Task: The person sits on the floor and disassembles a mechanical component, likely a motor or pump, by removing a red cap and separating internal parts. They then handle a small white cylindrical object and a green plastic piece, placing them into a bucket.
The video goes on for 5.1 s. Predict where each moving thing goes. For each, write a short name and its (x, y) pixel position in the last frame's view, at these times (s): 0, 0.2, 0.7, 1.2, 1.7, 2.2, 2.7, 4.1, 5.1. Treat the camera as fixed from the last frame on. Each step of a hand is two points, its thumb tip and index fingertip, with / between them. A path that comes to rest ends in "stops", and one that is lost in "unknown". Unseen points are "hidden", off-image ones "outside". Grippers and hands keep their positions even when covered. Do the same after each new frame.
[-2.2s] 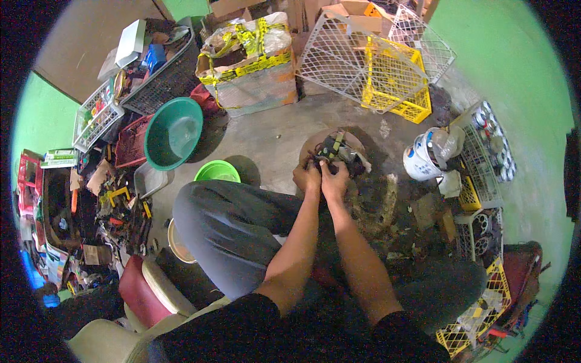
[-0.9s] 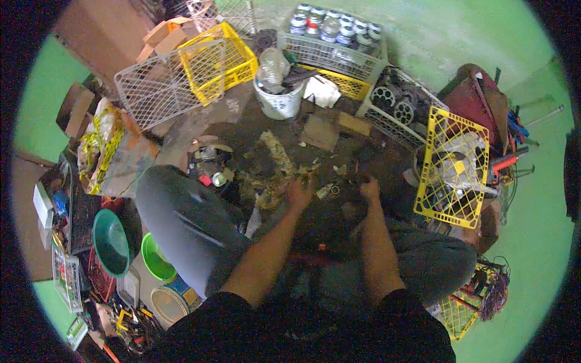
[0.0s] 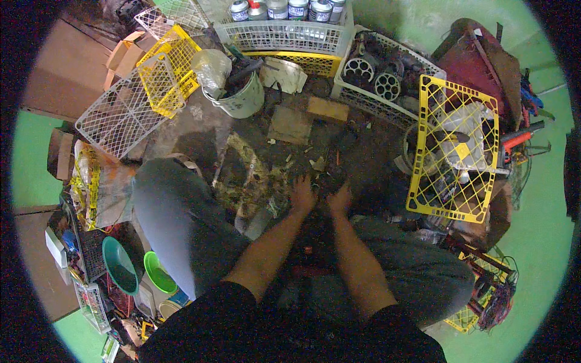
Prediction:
bunch of small dark scraps: hidden hidden (322, 186) (315, 183) (299, 172) (254, 165) (198, 180) hidden hidden
left hand: (316, 191)/(307, 174) (313, 192)/(306, 174) (316, 187)/(313, 181) (313, 181)/(306, 178) (300, 172)/(292, 166) (246, 165)/(244, 164) (190, 186)/(194, 186) (182, 197)/(179, 195) (301, 182)/(288, 173)
right hand: (328, 192)/(349, 178) (330, 188)/(349, 176) (324, 184)/(334, 180) (319, 180)/(325, 175) (300, 171)/(304, 165) (258, 151)/(261, 141) (203, 159)/(205, 155) (208, 170)/(219, 161) (324, 174)/(332, 171)

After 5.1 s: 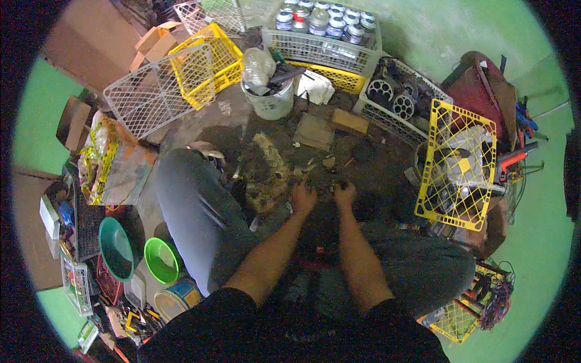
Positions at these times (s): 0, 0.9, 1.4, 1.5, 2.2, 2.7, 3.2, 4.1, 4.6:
beige scrap piece: (329, 162) (322, 163) (328, 144) (316, 143) (300, 130) (309, 136) (313, 139) (240, 149) hidden
left hand: (314, 188)/(303, 179) (315, 162)/(309, 160) (321, 145)/(317, 145) (309, 141)/(304, 141) (291, 127)/(291, 118) (300, 135)/(307, 118) (303, 134)/(306, 132) (239, 147)/(236, 142) (193, 183)/(197, 190)
right hand: (337, 183)/(344, 181) (336, 173)/(342, 172) (335, 143)/(337, 142) (322, 139)/(324, 140) (309, 132)/(312, 120) (319, 132)/(327, 125) (328, 126)/(334, 121) (250, 144)/(251, 139) (216, 187)/(209, 179)

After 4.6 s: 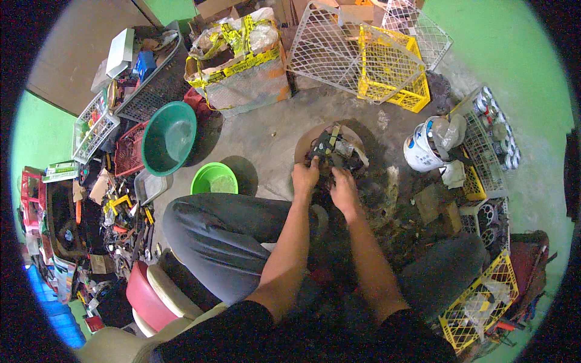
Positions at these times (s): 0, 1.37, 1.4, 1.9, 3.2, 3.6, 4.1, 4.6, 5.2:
handful of dark debris: hidden hidden hidden (406, 235) (413, 206) (390, 168) (349, 177) (352, 173) hidden
left hand: (317, 157)/(310, 163) (370, 227)/(365, 218) (364, 226)/(358, 216) (381, 233)/(377, 222) (395, 197)/(390, 193) (385, 157)/(376, 148) (333, 173)/(325, 160) stops
right hand: (334, 179)/(333, 167) (412, 244)/(415, 245) (409, 242)/(414, 242) (401, 234)/(413, 234) (415, 203)/(420, 198) (392, 163)/(392, 158) (348, 177)/(349, 173) (350, 171)/(351, 169) (344, 203)/(348, 191)

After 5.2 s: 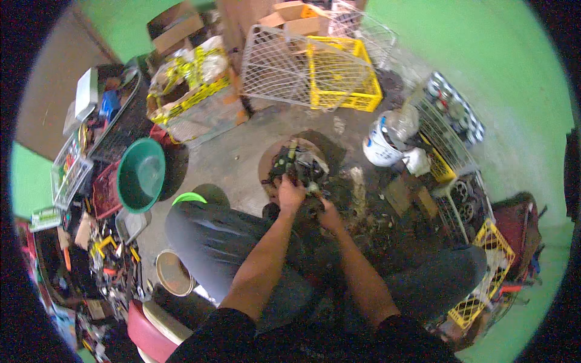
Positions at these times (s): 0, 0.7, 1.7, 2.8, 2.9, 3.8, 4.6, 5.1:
yellow plastic lattice lid: (486, 272) (486, 272) (486, 272) (474, 278) (477, 279) (481, 224) stops
left hand: (300, 181)/(291, 174) (417, 117)/(420, 73) (437, 238)/(447, 228) (452, 263)/(457, 250) (457, 262)/(462, 251) (463, 196)/(461, 186) (448, 239)/(450, 229) (440, 242)/(440, 237)
right hand: (317, 211)/(319, 198) (541, 195)/(541, 178) (482, 273)/(485, 265) (463, 326)/(463, 334) (469, 328)/(469, 336) (461, 288)/(462, 286) (447, 267)/(458, 275) (442, 272)/(451, 279)

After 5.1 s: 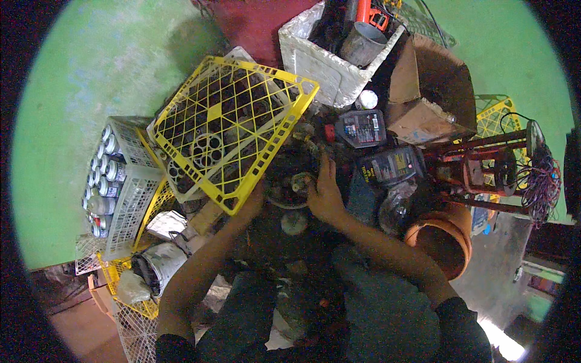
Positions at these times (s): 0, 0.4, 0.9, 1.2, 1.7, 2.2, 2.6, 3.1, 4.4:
round tub of scrap parts: (290, 177) (287, 192) (270, 205) (270, 205) (270, 205) (270, 205) hidden hidden hidden
grey oil bottle with red cap: (360, 129) (360, 129) (360, 129) (357, 129) (355, 131) (350, 124) (319, 141) (396, 129) hidden
left hand: (262, 180)/(258, 171) (248, 203)/(244, 193) (221, 219)/(210, 208) (190, 193)/(170, 182) (289, 196)/(276, 159) (283, 202)/(261, 161) (309, 197)/(277, 140) (354, 178)/(358, 116) (353, 193)/(355, 150)
right hand: (308, 179)/(324, 151) (305, 202)/(317, 172) (320, 173)/(322, 163) (357, 144)/(351, 117) (367, 152)/(365, 114) (350, 158)/(370, 113) (330, 189)/(348, 122) (385, 170)/(450, 95) (379, 177)/(369, 159)

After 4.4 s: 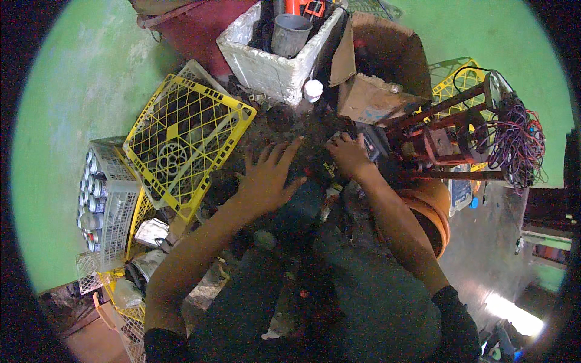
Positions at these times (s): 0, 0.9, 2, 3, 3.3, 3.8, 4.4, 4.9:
black oil bottle with yellow lettering: (354, 156) (326, 134) hidden hidden hidden hidden hidden hidden
small grey metal part: hidden hidden hidden hidden hidden hidden (346, 158) (327, 145)
left hand: (301, 181)/(296, 139) (311, 158)/(294, 125) (322, 145)/(309, 116) (299, 164)/(290, 155) (303, 160)/(292, 154) (304, 160)/(295, 154) (301, 162)/(293, 155) (315, 150)/(307, 135)
right hand: (340, 163)/(328, 146) (342, 147)/(354, 115) (381, 114)/(384, 104) (348, 154)/(352, 139) (344, 160)/(345, 142) (347, 165)/(347, 148) (347, 163)/(351, 148) (326, 154)/(325, 139)

